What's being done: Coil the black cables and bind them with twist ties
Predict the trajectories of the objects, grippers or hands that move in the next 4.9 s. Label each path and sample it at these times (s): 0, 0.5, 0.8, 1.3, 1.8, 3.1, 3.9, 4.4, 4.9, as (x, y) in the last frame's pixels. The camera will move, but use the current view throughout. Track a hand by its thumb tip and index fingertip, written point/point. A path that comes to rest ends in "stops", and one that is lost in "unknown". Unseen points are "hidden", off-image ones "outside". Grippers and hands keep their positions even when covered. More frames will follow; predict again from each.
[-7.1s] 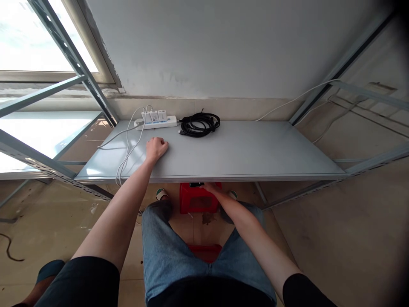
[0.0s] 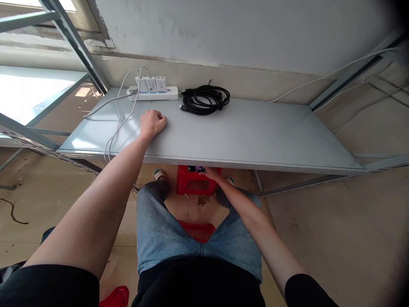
right hand: (199, 173)/(198, 164) (205, 164)/(203, 161) (207, 168)/(205, 167) (211, 166)/(208, 163) (210, 168)/(207, 168) (210, 165)/(212, 160) (211, 168)/(209, 167) stops

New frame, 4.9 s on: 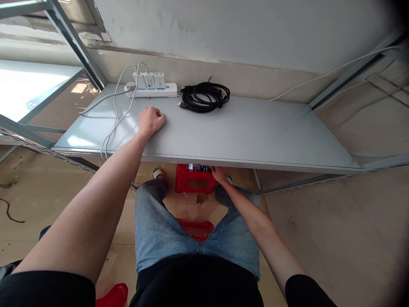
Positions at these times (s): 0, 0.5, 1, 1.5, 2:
right hand: (211, 166)/(208, 166) (211, 166)/(208, 166) (211, 166)/(207, 166) (206, 167)/(205, 164) (198, 171)/(199, 164)

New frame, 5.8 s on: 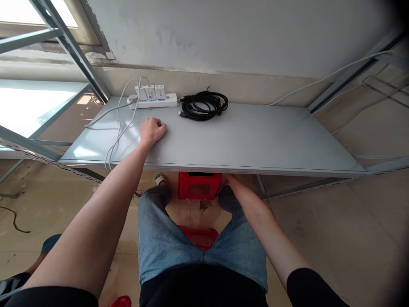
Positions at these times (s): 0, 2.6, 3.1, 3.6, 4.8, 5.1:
left hand: (162, 127)/(162, 131) (162, 127)/(163, 132) (162, 126)/(163, 131) (162, 126)/(162, 132) (171, 123)/(175, 119) (207, 125)/(217, 114)

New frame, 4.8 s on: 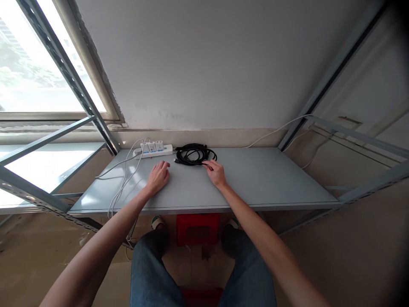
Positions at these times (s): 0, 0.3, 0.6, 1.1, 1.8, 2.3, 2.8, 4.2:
coiled black cable: (197, 154) (200, 154) (198, 154) (194, 154) stops
left hand: (168, 170)/(171, 166) (197, 170)/(203, 161) (198, 162)/(199, 163) (194, 172)/(198, 171) stops
right hand: (204, 164)/(201, 164) (210, 162)/(206, 160) (210, 166)/(207, 160) (202, 167)/(201, 169) (206, 162)/(205, 170) stops

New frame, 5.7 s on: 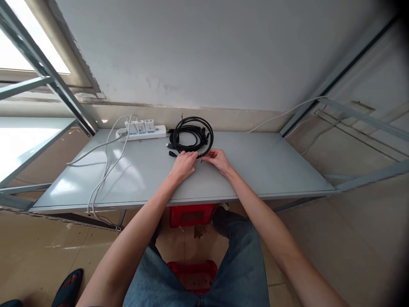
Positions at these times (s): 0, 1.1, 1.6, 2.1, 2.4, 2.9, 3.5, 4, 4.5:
coiled black cable: (192, 139) (180, 169) (185, 176) (208, 171) (211, 169) (208, 167) (225, 173) (220, 168) (219, 166)
black twist tie: (202, 159) (262, 159) (260, 156) (260, 156) (266, 154) (261, 154) stops
left hand: (195, 158)/(197, 160) (171, 189)/(177, 192) (199, 190)/(189, 193) (216, 189)/(230, 170) (230, 180)/(243, 167) (196, 169)/(186, 168) (200, 181)/(208, 175) (199, 179)/(206, 172) (198, 175)/(205, 173)
right hand: (201, 157)/(204, 156) (267, 160)/(266, 159) (262, 156)/(261, 157) (263, 157)/(261, 157) (266, 154)/(263, 155) (270, 154)/(265, 153) (199, 166)/(201, 164) (198, 157)/(195, 160) (195, 159)/(195, 160)

